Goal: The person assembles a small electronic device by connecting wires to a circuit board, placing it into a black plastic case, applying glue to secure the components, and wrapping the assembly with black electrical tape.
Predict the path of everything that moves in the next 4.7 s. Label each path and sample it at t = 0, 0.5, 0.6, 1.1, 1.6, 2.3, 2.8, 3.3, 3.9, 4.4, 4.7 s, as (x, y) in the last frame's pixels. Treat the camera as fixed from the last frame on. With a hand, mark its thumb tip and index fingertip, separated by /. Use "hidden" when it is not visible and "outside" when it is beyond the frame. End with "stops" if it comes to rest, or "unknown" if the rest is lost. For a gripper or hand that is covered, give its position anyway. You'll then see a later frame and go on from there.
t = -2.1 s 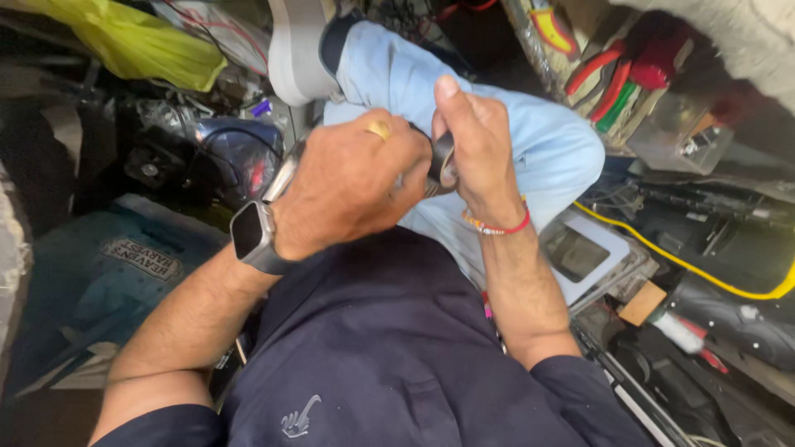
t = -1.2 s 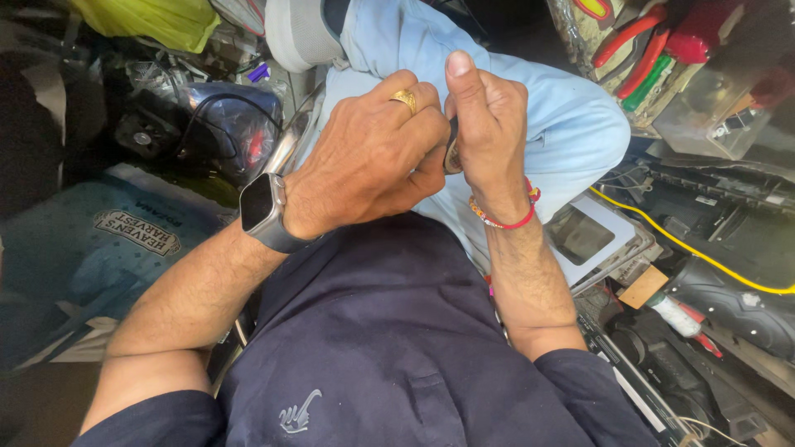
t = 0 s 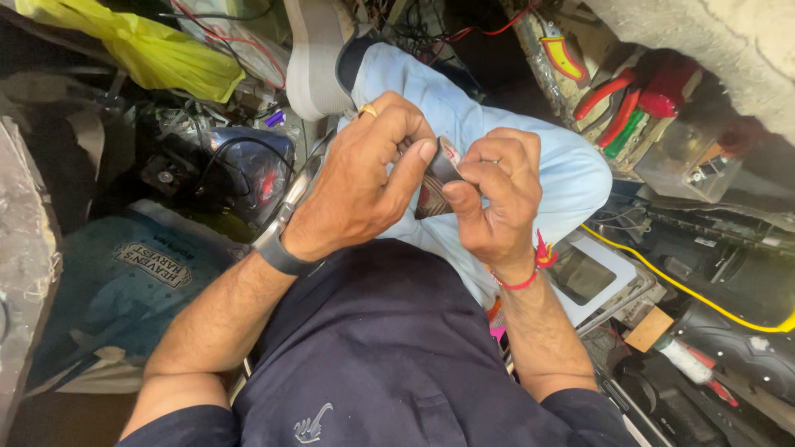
roll of black electrical tape: (446, 165) (486, 168) (500, 162) hidden hidden hidden hidden hidden outside outside outside
left hand: (428, 147)/(423, 145) (456, 151)/(437, 129) (459, 138)/(432, 116) unknown
right hand: (437, 185)/(460, 170) (466, 220)/(492, 177) (488, 230)/(496, 170) unknown

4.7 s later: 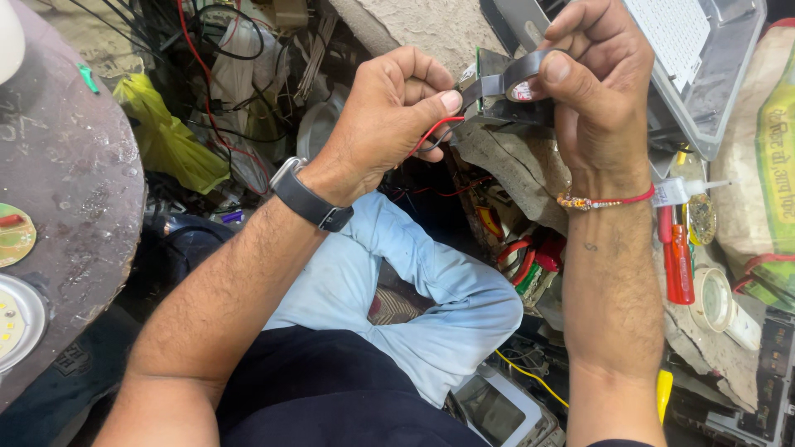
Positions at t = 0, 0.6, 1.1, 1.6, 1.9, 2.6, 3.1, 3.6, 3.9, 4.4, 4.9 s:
roll of black electrical tape: (529, 77) (528, 77) (529, 77) (526, 79) (525, 79) (534, 88) (549, 102) (550, 100) (539, 98) (558, 103) (597, 107)
left hand: (457, 96)/(450, 89) (444, 102)/(468, 85) (447, 89)/(450, 77) (506, 131)/outside (494, 121)/outside (491, 127)/(485, 47) (484, 130)/(474, 82) (489, 133)/(484, 88) (480, 132)/(490, 95) stops
right hand: (551, 60)/(557, 39) (549, 66)/(557, 38) (550, 58)/(557, 42) (564, 58)/(563, 42) (553, 76)/(567, 37) (529, 69)/(538, 74) (540, 89)/(548, 81) (538, 89)/(549, 78) (545, 88)/(546, 89) (571, 87)/(563, 98) (581, 89)/(613, 103)

